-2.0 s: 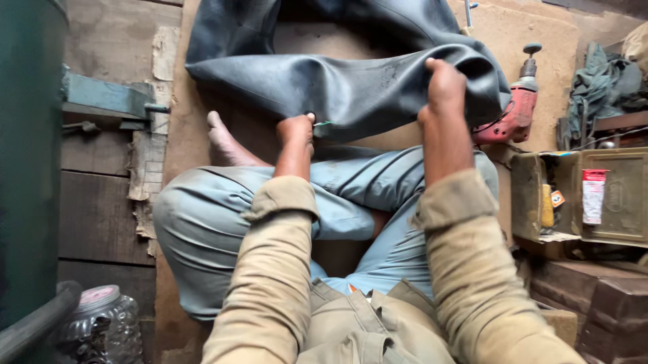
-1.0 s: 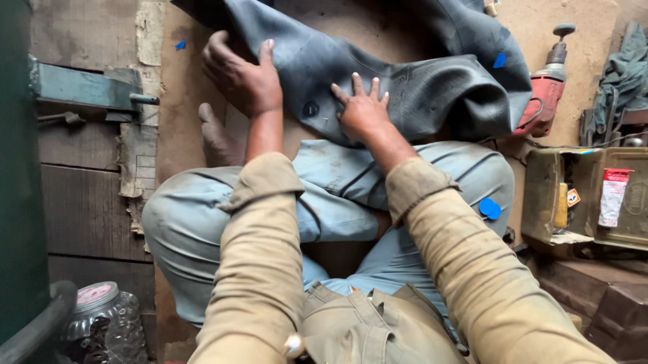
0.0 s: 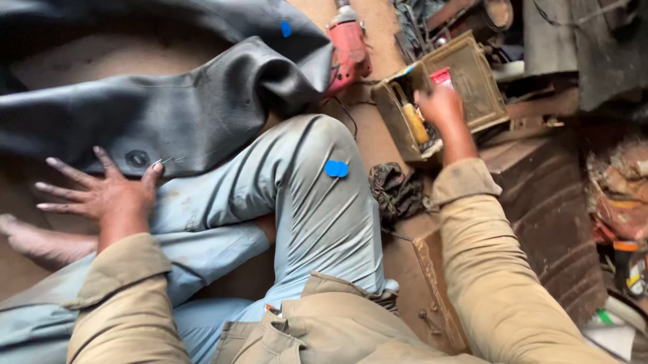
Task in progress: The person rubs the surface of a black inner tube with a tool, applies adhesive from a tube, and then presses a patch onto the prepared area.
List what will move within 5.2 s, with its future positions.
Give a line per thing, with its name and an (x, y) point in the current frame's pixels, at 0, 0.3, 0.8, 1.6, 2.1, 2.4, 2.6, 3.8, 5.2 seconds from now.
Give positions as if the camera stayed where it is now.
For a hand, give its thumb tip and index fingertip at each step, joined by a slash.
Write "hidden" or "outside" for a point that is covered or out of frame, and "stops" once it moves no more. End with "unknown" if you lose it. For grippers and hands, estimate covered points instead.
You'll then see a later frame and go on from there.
yellow-handled roller tool: (415, 123) (403, 108) (252, 90) (112, 181) (112, 183) (126, 186) (115, 172) (138, 185) (132, 172)
left hand: (159, 168)/(93, 148) (152, 169)/(71, 155) (154, 176)/(74, 159) (155, 176)/(81, 159) (144, 178)/(78, 157) (131, 167)/(75, 160) (142, 172)/(77, 155) (158, 179)/(78, 161) (162, 178)/(75, 160)
right hand: (410, 90)/(424, 88) (404, 120)/(422, 119) (263, 130)/(274, 86) (130, 192)/(120, 170) (132, 194)/(134, 182) (131, 185)/(138, 175) (137, 185)/(147, 177) (144, 185)/(152, 175) (135, 181)/(143, 167)

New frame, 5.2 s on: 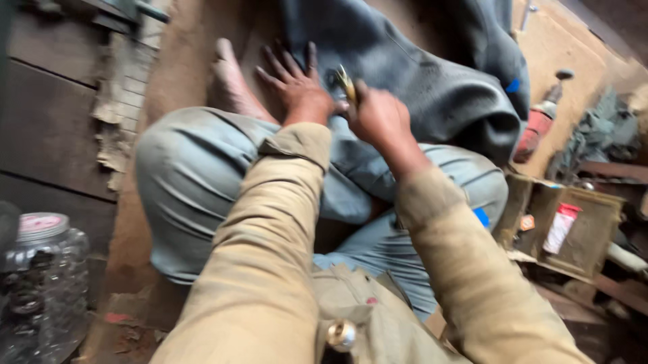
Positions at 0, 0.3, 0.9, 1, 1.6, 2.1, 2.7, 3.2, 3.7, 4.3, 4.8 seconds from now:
yellow-handled roller tool: (349, 89) (347, 93) (350, 80) (355, 77) (365, 71) (352, 84) (354, 86) (346, 91) (360, 92) (611, 173) (469, 226)
left hand: (342, 106)/(304, 40) (343, 106)/(305, 40) (342, 108)/(300, 41) (343, 107)/(300, 40) (342, 109)/(300, 39) (343, 111)/(302, 44) (344, 109)/(301, 42) (343, 109)/(300, 39) (340, 109)/(302, 37) (351, 97)/(311, 21) (347, 99)/(307, 21)
right hand: (344, 96)/(354, 91) (344, 103)/(350, 90) (362, 96)/(351, 73) (362, 98)/(352, 75) (365, 97)/(351, 71) (361, 101)/(369, 80) (365, 104)/(370, 83) (359, 107)/(366, 88) (357, 111)/(367, 89) (588, 176)/(587, 177) (569, 250)/(570, 253)

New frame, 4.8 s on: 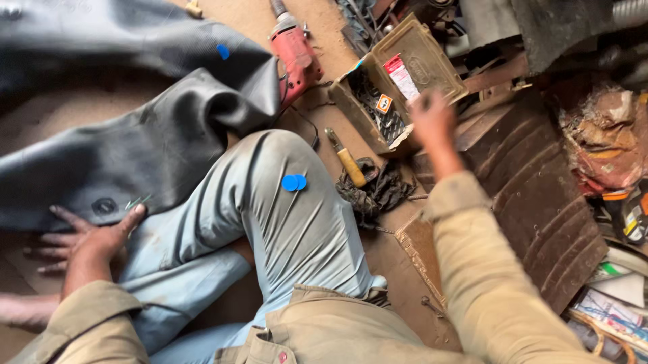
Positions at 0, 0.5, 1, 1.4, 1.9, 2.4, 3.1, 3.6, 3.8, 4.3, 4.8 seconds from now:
olive toolbox with hinged lid: (393, 89) (387, 93) (370, 98) stops
metal tire lever: (367, 22) (367, 22) (435, 44) (398, 67) outside outside outside outside outside outside outside
left hand: (146, 212)/(47, 209) (142, 212)/(44, 210) (141, 212)/(45, 208) (151, 215)/(60, 213) (154, 206)/(62, 204) (126, 202)/(25, 201) (135, 204)/(40, 204) (130, 205)/(34, 207) (132, 204)/(34, 207) (130, 203)/(30, 205) (123, 200)/(26, 204)
right hand: (417, 102)/(422, 101) (411, 90)/(422, 89) (418, 86)/(421, 82) (392, 84)/(410, 75) outside outside/(35, 154) outside outside outside outside outside

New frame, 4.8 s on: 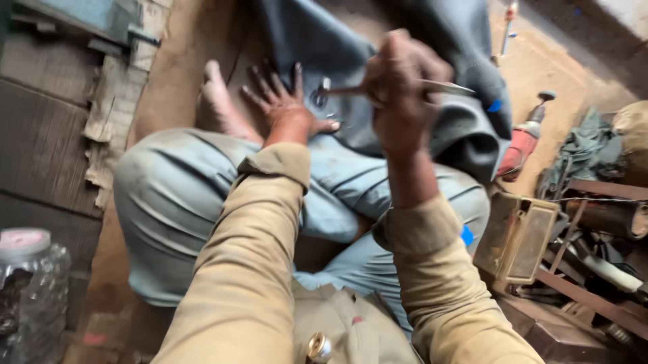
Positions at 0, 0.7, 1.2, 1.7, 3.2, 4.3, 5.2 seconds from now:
black rubber inner tube: (354, 61) (354, 61) (393, 98) (395, 100) (366, 100) (367, 114) (358, 101)
metal tire lever: (390, 90) (431, 102) (577, 292) (457, 264) hidden hidden hidden
red electric drill with buffing wheel: (518, 149) (518, 149) (518, 149) (518, 149) (518, 149) (530, 168) (599, 162)
left hand: (345, 123)/(304, 55) (347, 131)/(307, 61) (332, 84)/(303, 49) (357, 103)/(364, 105) (302, 136)/(320, 129) (280, 125)/(302, 123) (270, 126)/(296, 120)
right hand: (398, 53)/(383, 72) (454, 70)/(435, 81) (640, 253)/(610, 263) (459, 246)/(458, 252) (366, 183)/(368, 177) (567, 160)/(552, 170) (599, 188)/(615, 167)

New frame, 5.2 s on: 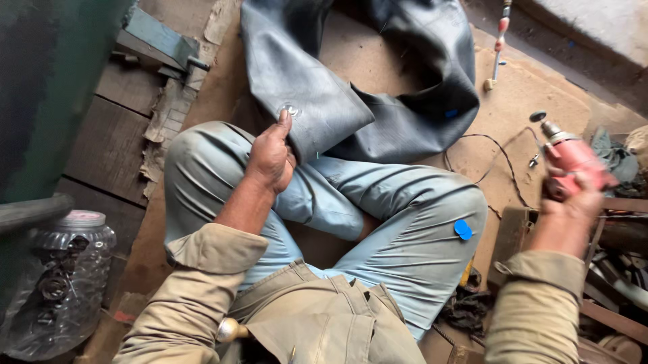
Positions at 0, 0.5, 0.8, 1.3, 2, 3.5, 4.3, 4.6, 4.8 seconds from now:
red electric drill with buffing wheel: (577, 162) (620, 199) (408, 189) (384, 193) (378, 189) (379, 195) (386, 193) (384, 189) (384, 188)
right hand: (572, 174)/(584, 157) (560, 256)/(552, 228) (436, 236)/(396, 226) (411, 224)/(379, 236) (401, 215)/(371, 230) (401, 219)/(372, 237) (408, 221)/(379, 237) (406, 216)/(375, 231) (405, 216)/(375, 232)

